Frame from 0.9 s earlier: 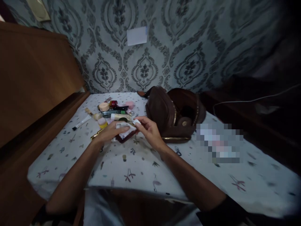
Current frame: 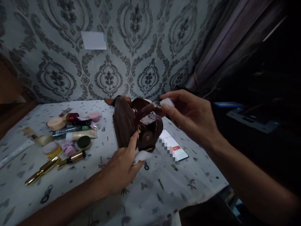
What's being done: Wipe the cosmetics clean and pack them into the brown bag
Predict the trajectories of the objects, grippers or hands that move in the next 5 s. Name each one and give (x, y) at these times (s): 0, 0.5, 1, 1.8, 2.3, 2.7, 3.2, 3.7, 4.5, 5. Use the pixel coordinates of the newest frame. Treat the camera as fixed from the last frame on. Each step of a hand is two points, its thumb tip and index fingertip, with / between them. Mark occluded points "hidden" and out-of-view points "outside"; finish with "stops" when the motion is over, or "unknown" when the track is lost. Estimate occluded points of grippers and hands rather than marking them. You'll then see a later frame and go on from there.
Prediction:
amber bottle with white cap: (151, 115) (152, 129) (147, 134) (146, 133) (144, 132) hidden hidden hidden (146, 129) (146, 129)
white wipe: (141, 156) (147, 172) (147, 174) (146, 176) (142, 176) (142, 173) (143, 171) (118, 176) (18, 150) (40, 147)
left hand: (142, 161)/(140, 133) (141, 178)/(151, 148) (140, 182)/(149, 150) (137, 180)/(149, 149) (137, 180)/(149, 148) (133, 176)/(148, 147) (134, 170)/(145, 144) (115, 179)/(126, 164) (23, 146)/(33, 139) (49, 144)/(43, 148)
right hand: (162, 105)/(160, 100) (153, 117)/(151, 116) (149, 132)/(148, 130) (148, 131)/(146, 129) (147, 131)/(145, 129) (149, 130)/(147, 132) (153, 129)/(151, 133) unknown

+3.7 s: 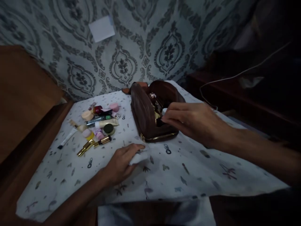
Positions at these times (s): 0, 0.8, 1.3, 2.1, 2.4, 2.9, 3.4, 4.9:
white wipe: (139, 158) (69, 135) (81, 134) (116, 132) (122, 137) (113, 137) (107, 133) (96, 137)
yellow jar with pale pink lid: (88, 134) (88, 134) (88, 135) (121, 134) (123, 140) (118, 139) (117, 135) (120, 132)
left hand: (135, 159)/(146, 147) (71, 133)/(75, 129) (85, 131)/(83, 134) (114, 130)/(118, 122) (117, 133)/(121, 130) (111, 133)/(114, 129) (106, 131)/(104, 122) (93, 123)/(92, 125)

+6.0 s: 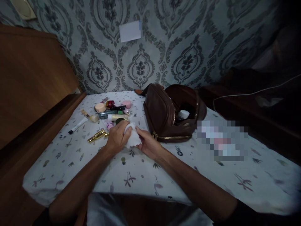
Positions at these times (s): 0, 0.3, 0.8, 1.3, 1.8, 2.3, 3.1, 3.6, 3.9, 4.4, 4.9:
white wipe: (132, 136) (131, 135) (128, 135) (128, 135) (126, 136) (121, 136) (127, 135) (125, 142) (121, 147) (120, 138) (123, 137)
yellow jar with pale pink lid: (134, 133) (133, 131) (133, 131) (133, 132) (132, 132) (133, 131) (132, 132) (129, 136) stops
left hand: (130, 127)/(131, 129) (127, 126)/(129, 125) (128, 124)/(128, 124) (126, 124)/(128, 128) (125, 121)/(127, 125) (123, 120)/(121, 119) (137, 131)/(139, 129) (127, 121)/(130, 131) (125, 118)/(127, 131) (123, 124)/(124, 119) (128, 121)/(132, 121)
right hand: (135, 126)/(132, 133) (132, 132)/(131, 133) (130, 141)/(131, 130) (129, 143)/(130, 128) (128, 139)/(130, 130) (134, 131)/(132, 129) (130, 140)/(131, 134) (124, 145)/(127, 137) (124, 148)/(126, 139) (125, 143)/(127, 134) (125, 146)/(127, 133)

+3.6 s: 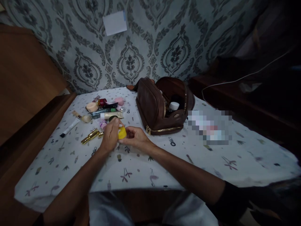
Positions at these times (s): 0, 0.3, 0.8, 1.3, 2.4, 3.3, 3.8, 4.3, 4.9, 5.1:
yellow jar with pale pink lid: (122, 133) (120, 135) (122, 133) (122, 134) (126, 126) stops
left hand: (117, 118)/(122, 128) (116, 115)/(120, 128) (115, 122)/(115, 116) (120, 118)/(124, 118) (128, 127)/(129, 119) (126, 123)/(126, 120) (126, 122)/(126, 119) stops
right hand: (118, 142)/(120, 134) (117, 145)/(119, 136) (118, 140)/(121, 131) (118, 143)/(120, 131) (124, 134)/(128, 123) (123, 132)/(126, 123) (124, 131)/(127, 120) (127, 122)/(129, 127) (127, 123)/(128, 123) (125, 126)/(127, 126)

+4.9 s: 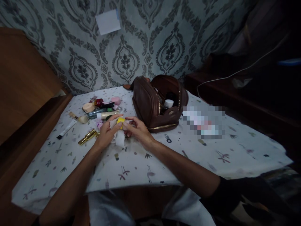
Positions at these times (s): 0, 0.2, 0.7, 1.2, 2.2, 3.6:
white wipe: (119, 137) (119, 138) (120, 138) (116, 132) (139, 127) (149, 121)
yellow jar with pale pink lid: (122, 122) (122, 123) (125, 122) (122, 123) (181, 80) hidden
left hand: (122, 122)/(123, 115) (122, 122)/(123, 116) (126, 128)/(128, 117) (124, 128)/(126, 116) (145, 105)/(152, 98) (148, 107)/(158, 99)
right hand: (123, 122)/(124, 122) (121, 125)/(124, 125) (124, 120)/(124, 125) (125, 121)/(125, 125) (179, 86)/(183, 78) (158, 113)/(156, 113)

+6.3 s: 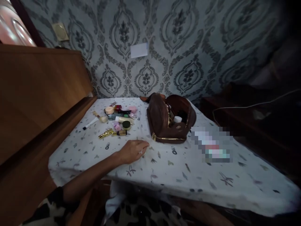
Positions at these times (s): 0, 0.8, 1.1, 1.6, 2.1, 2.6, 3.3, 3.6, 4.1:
white wipe: (142, 151) (105, 108) (111, 109) (108, 106) (128, 126) (137, 133) (131, 137) (125, 135) (125, 133)
navy jar with peach lid: (110, 110) (110, 110) (112, 111) (113, 107) (137, 122) (141, 125) (134, 130) (129, 135) (131, 134)
left hand: (145, 148)/(148, 148) (108, 106)/(107, 105) (114, 109)/(110, 108) (115, 105)/(110, 103) (133, 115)/(131, 113) (141, 124)/(143, 122) (135, 121)/(135, 120) (132, 118)/(131, 118) (126, 115)/(127, 122)

